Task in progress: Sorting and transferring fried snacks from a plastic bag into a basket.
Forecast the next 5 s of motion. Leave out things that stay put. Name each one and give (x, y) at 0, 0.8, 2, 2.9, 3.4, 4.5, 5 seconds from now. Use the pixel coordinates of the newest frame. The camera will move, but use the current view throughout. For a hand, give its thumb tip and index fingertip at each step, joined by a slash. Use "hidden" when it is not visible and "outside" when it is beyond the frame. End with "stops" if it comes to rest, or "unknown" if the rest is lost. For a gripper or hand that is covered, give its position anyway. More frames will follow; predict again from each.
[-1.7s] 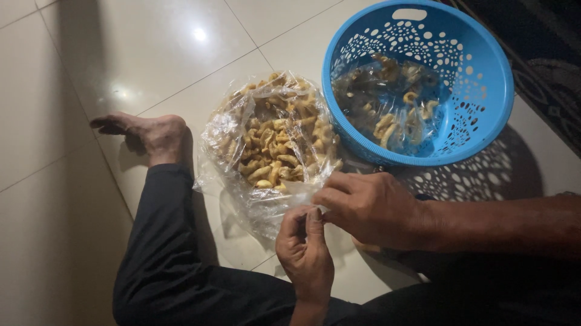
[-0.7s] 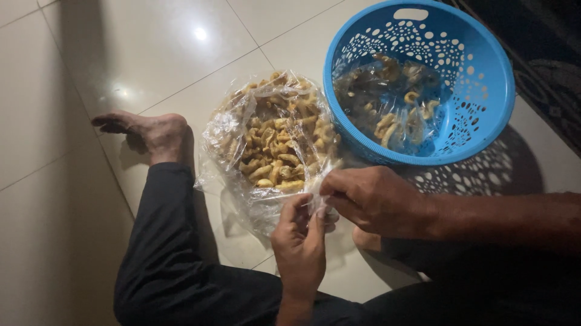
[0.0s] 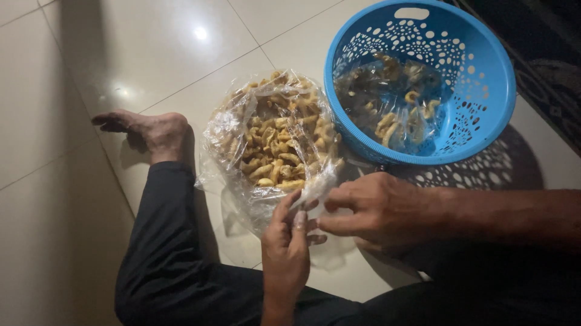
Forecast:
small clear plastic bag: (316, 197) (326, 195) (326, 195) (328, 195) (333, 196) (331, 198) hidden
stack of empty clear plastic bags: hidden hidden (276, 228) (276, 228) (281, 225) (230, 247) (314, 271)
left hand: (303, 213)/(303, 190) (319, 216)/(320, 192) (323, 239)/(330, 229) (242, 213)/(239, 215) (246, 208)/(233, 191) (189, 263)/(182, 264) (275, 255)/(268, 250)
right hand: (360, 222)/(324, 223) (329, 211)/(334, 211) (345, 217)/(347, 211) (346, 218)/(347, 203) (353, 214)/(352, 200) (349, 213)/(342, 200) (323, 227)/(314, 211)

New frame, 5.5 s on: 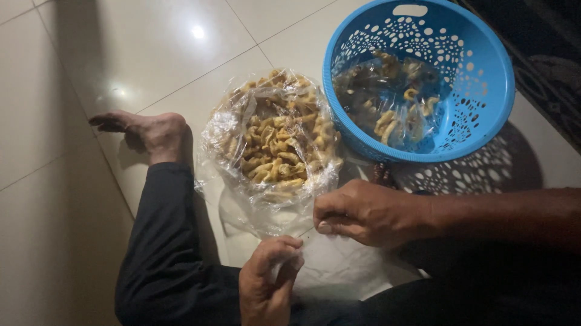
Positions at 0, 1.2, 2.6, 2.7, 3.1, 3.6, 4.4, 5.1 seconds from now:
small clear plastic bag: hidden hidden (323, 192) (319, 194) (321, 189) (328, 202) (324, 207) (328, 218)
stack of empty clear plastic bags: (334, 261) (314, 260) (304, 252) (311, 257) stops
left hand: (299, 258)/(295, 257) (295, 295)/(290, 305) (297, 245)/(274, 228) (295, 234)/(278, 216) (317, 224)/(303, 198) (313, 226)/(302, 205) (319, 224)/(322, 215) (319, 228)/(310, 210)
right hand: (321, 231)/(325, 230) (338, 211)/(345, 222) (343, 158)/(343, 168) (340, 160)/(340, 168) (339, 155)/(341, 162) (333, 179)/(339, 177) (326, 221)/(312, 184) (325, 203)/(326, 200)

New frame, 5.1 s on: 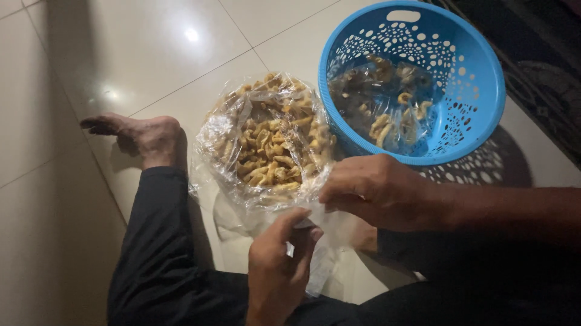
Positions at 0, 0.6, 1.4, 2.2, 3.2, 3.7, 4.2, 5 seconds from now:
small clear plastic bag: (327, 222) (328, 219) (322, 222) (316, 218) (318, 211) (319, 218) (329, 222) (328, 225)
left hand: (317, 232)/(308, 214) (310, 227)/(293, 207) (320, 231)/(294, 198) (302, 228)/(295, 220) (313, 216)/(308, 217) (320, 225)/(316, 225) (318, 238)/(337, 223) (318, 235)/(324, 230)
right hand: (324, 207)/(325, 204) (331, 200)/(337, 201) (326, 209)/(342, 204) (358, 205)/(331, 207) (321, 230)/(325, 209) (331, 216)/(337, 218) (334, 219)/(341, 221) (331, 231)/(335, 221)

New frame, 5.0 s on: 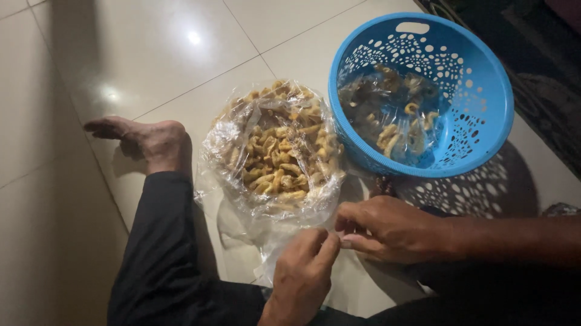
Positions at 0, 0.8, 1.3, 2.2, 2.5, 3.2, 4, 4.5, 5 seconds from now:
small clear plastic bag: (338, 237) (337, 226) (345, 239) (241, 203) (239, 202) (234, 204) (235, 204) (251, 202) (247, 203)
left hand: (329, 248)/(335, 243) (341, 241)/(334, 224) (331, 248)/(345, 244) (235, 198)/(235, 198) (233, 196)/(231, 198) (226, 195)/(224, 196) (228, 196)/(225, 198) (241, 199)/(241, 201) (237, 199)/(236, 197)
right hand: (341, 244)/(345, 234) (346, 226)/(355, 221) (360, 254)/(345, 245) (283, 165)/(280, 165) (283, 182)/(286, 178) (288, 171)/(290, 178) (290, 165)/(278, 160) (288, 153)/(279, 139) (271, 165)/(267, 161)

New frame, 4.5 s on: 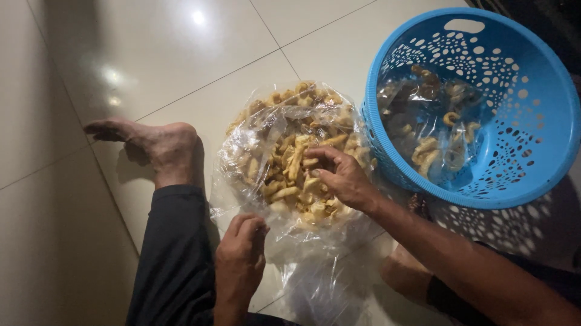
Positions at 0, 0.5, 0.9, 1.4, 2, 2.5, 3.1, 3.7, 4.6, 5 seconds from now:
small clear plastic bag: (275, 231) (270, 232) (277, 233) (285, 230) (309, 220) (327, 219) (345, 234) (340, 232) (341, 235) (344, 237)
curled fried snack pieces: hidden hidden hidden (289, 139) (323, 170) (334, 199) (355, 225) (347, 210) (344, 231) (349, 234)
left hand: (264, 227)/(264, 229) (259, 226)/(257, 224) (265, 229)/(266, 228) (278, 229)/(275, 228) (299, 216)/(295, 217) (313, 203)/(315, 203) (323, 219)/(338, 210) (324, 234)/(343, 232) (328, 223)/(335, 227) (330, 225)/(334, 228)
right hand: (315, 172)/(305, 155) (293, 181)/(288, 175) (285, 111)/(280, 128) (285, 142)/(282, 116) (334, 174)/(320, 170) (332, 225)/(331, 213) (369, 232)/(340, 221) (356, 218)/(345, 208) (356, 237)/(349, 231) (356, 240)/(343, 233)

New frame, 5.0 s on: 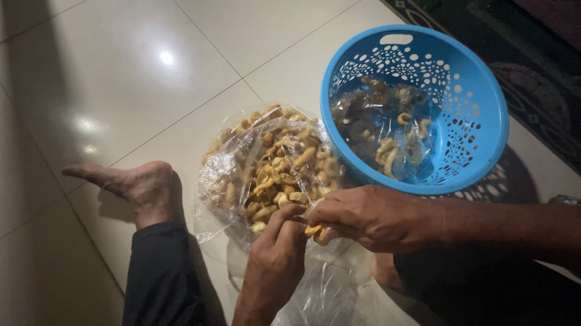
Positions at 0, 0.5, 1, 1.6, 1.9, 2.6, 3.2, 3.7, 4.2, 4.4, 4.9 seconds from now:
small clear plastic bag: (313, 235) (322, 236) (322, 231) (325, 230) (323, 229) (321, 229) (341, 223) (356, 237) (360, 247) (360, 252) (352, 263)
curled fried snack pieces: (317, 232) (320, 222) (322, 221) hidden hidden (321, 241) (344, 233) (359, 247) (362, 256) (363, 261) (355, 274)
left hand: (300, 226)/(305, 229) (312, 230)/(317, 235) (313, 231)/(319, 230) (315, 228)/(323, 226) (333, 238)/(304, 194) (320, 229)/(314, 213) (344, 236)/(334, 209) (299, 190)/(301, 185) (263, 136)/(271, 140) (261, 136)/(267, 144) (280, 182)/(283, 172)
right hand: (323, 235)/(312, 232) (319, 218)/(323, 226) (323, 230)/(325, 222) (330, 251)/(326, 243) (331, 229)/(334, 233) (326, 215)/(329, 218) (346, 222)/(347, 225) (358, 233)/(357, 238) (361, 235)/(362, 239) (361, 239)/(361, 241) (355, 244)/(344, 248)

